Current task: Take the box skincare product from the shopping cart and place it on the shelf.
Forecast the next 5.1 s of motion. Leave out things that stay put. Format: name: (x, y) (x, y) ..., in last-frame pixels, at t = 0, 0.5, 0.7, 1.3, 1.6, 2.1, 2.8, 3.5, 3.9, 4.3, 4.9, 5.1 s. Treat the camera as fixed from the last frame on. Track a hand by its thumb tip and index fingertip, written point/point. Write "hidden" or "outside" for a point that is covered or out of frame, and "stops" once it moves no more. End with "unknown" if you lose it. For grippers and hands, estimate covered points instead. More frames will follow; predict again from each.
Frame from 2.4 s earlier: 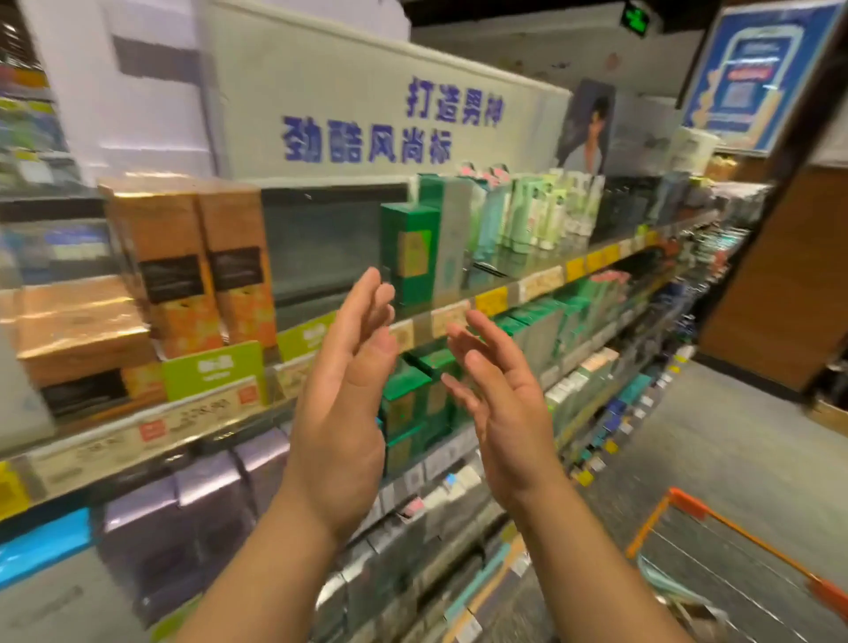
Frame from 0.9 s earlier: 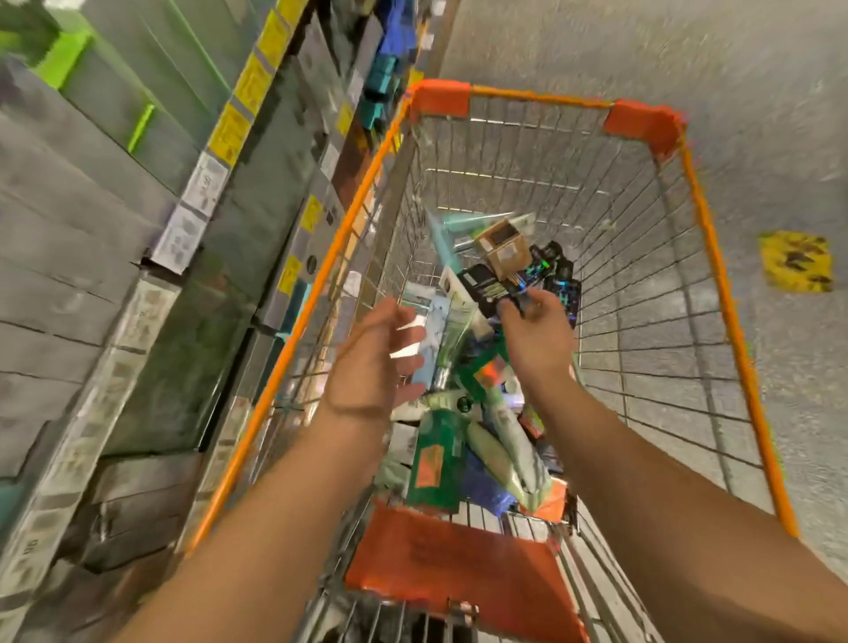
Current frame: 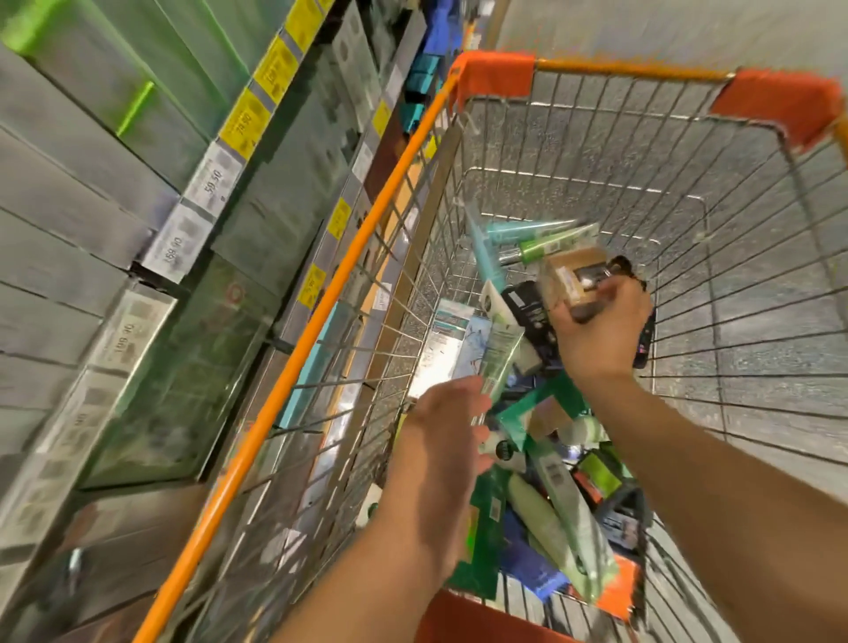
gold L'Oreal cream box: (576, 281) (562, 351) hidden hidden hidden hidden hidden hidden hidden hidden hidden hidden
left hand: (469, 388)/(494, 378) (385, 389)/(410, 365) unknown
right hand: (561, 307)/(600, 290) (597, 423)/(663, 331) unknown

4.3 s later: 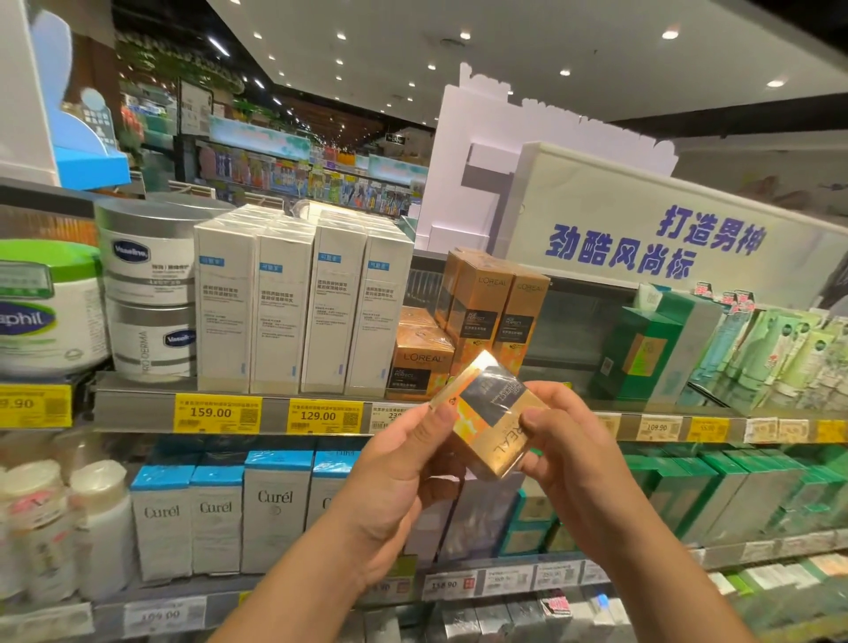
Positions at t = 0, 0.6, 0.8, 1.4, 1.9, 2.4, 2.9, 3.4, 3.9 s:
gold L'Oreal cream box: (490, 414) (487, 493) (496, 415) (488, 376) (456, 296) (441, 306) (434, 307) stops
left hand: (452, 411)/(474, 405) (492, 423)/(468, 409) (491, 425)/(470, 406) (478, 408)/(454, 337) (387, 362)/(403, 350) (383, 361)/(394, 343) (386, 357)/(392, 344) (399, 371)/(410, 364) (402, 383)/(415, 375)
right hand: (517, 420)/(503, 400) (479, 476)/(454, 386) (497, 418)/(503, 395) (488, 413)/(472, 312) (461, 307)/(445, 254) (452, 309)/(430, 261) (443, 311)/(425, 264) (433, 306)/(422, 267) (446, 275)/(442, 230)

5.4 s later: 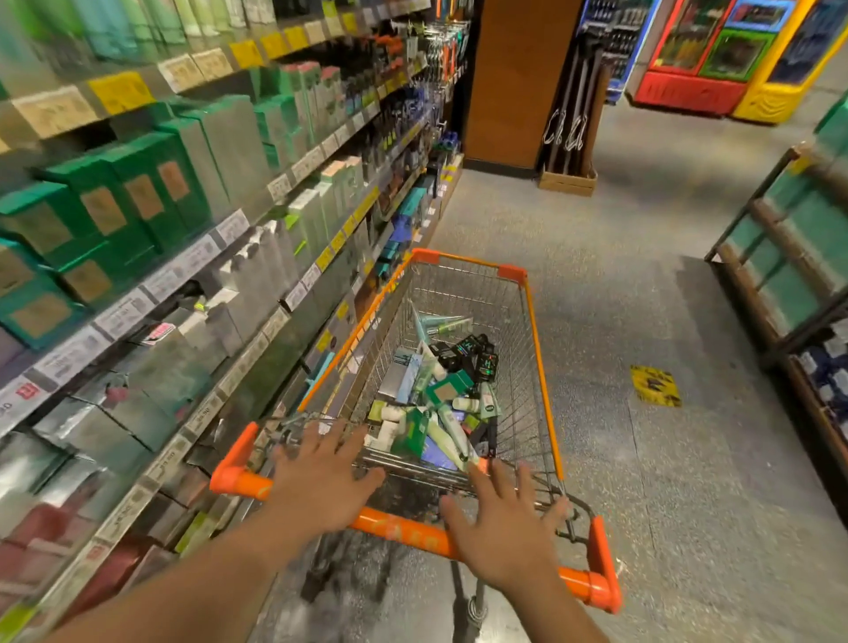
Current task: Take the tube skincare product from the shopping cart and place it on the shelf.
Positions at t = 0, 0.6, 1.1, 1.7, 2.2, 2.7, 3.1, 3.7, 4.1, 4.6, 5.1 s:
green box with gold label: (415, 432) (415, 432) (415, 432) (415, 432) (415, 432) (415, 432) (428, 301) (408, 149) (302, 62) (80, 45) outside
orange-trimmed wire shopping cart: (444, 391) (448, 367) (445, 310) (450, 277) (456, 260) stops
left hand: (386, 464)/(364, 420) (403, 419)/(387, 390) (409, 337)/(396, 320) (425, 309)/(409, 293) (430, 280)/(418, 295) (407, 277)/(406, 283) (399, 276)/(400, 279) (404, 214)/(379, 181) (304, 128)/(268, 93) (101, 104)/outside outside
right hand: (445, 492)/(474, 458) (453, 435)/(476, 413) (454, 352)/(475, 340) (465, 310)/(483, 311) (460, 287)/(467, 300) (428, 319)/(445, 333) (421, 316)/(441, 331) (388, 190)/(384, 200) (323, 91)/(300, 93) (109, 48)/(85, 45) outside

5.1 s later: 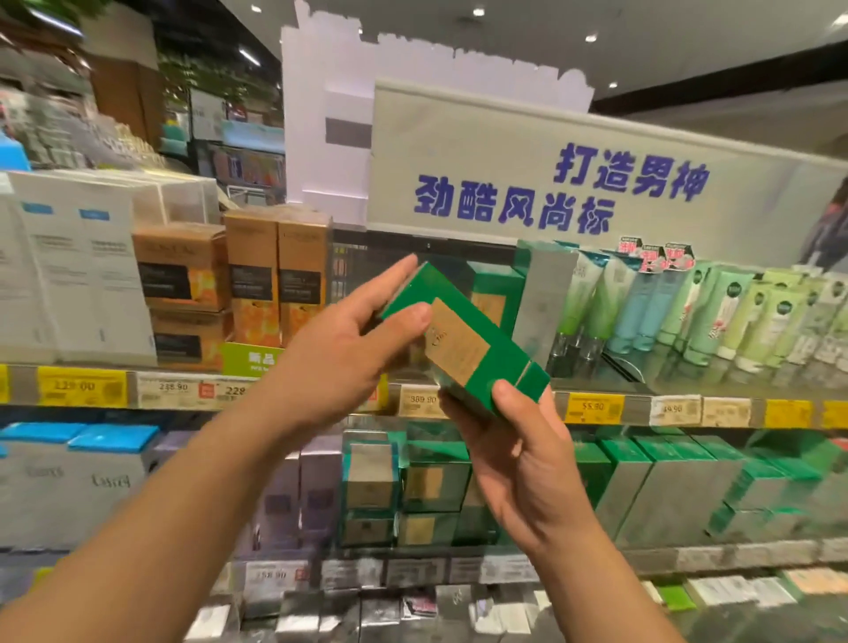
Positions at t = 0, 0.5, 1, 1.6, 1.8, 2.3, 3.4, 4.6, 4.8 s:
green box with gold label: (464, 341) (416, 292) (432, 304) (441, 315) stops
left hand: (434, 304)/(423, 249) (442, 250)/(449, 195) (457, 273)/(463, 237) (465, 285)/(466, 251) (466, 285)/(466, 249) (508, 195)/(493, 164) outside outside outside
right hand: (477, 384)/(481, 354) (420, 367)/(437, 335) (445, 378)/(454, 357) (471, 400)/(474, 386) (470, 408)/(476, 393) (481, 400)/(485, 385) outside outside outside

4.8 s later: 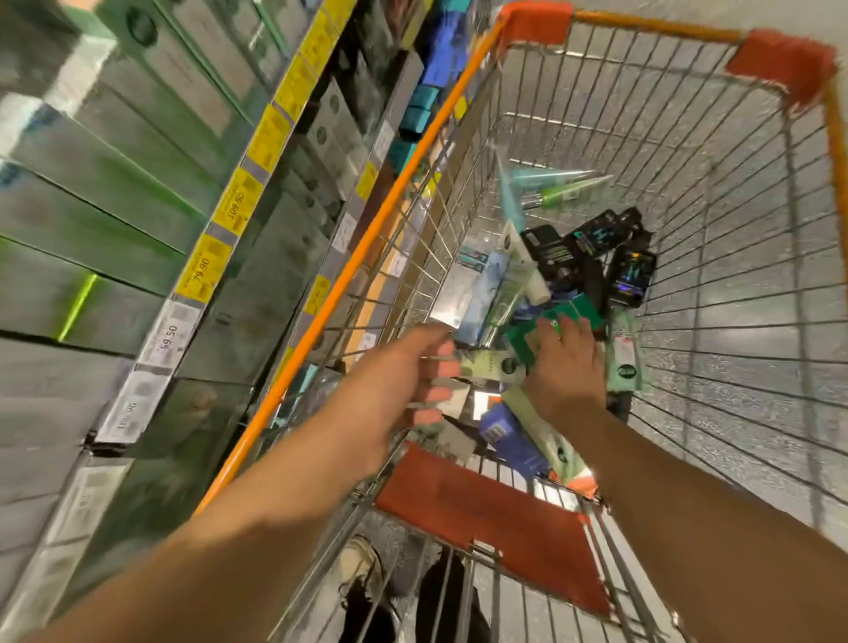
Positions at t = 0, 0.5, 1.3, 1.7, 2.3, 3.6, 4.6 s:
green box with gold label: (554, 325) (534, 325) (76, 332) hidden hidden hidden hidden
left hand: (437, 330)/(456, 352) (423, 342)/(440, 360) (31, 412)/outside unknown
right hand: (539, 366)/(547, 314) (535, 360)/(536, 316) outside unknown

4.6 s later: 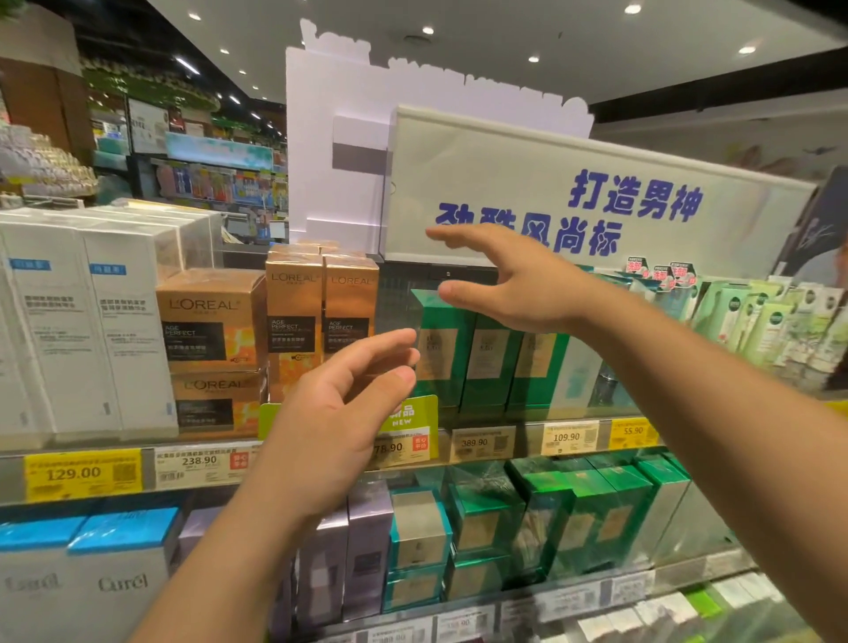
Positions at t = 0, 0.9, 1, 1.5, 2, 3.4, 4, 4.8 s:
left hand: (410, 375)/(422, 331) outside outside outside outside outside outside outside
right hand: (438, 283)/(428, 223) outside outside outside outside outside outside outside

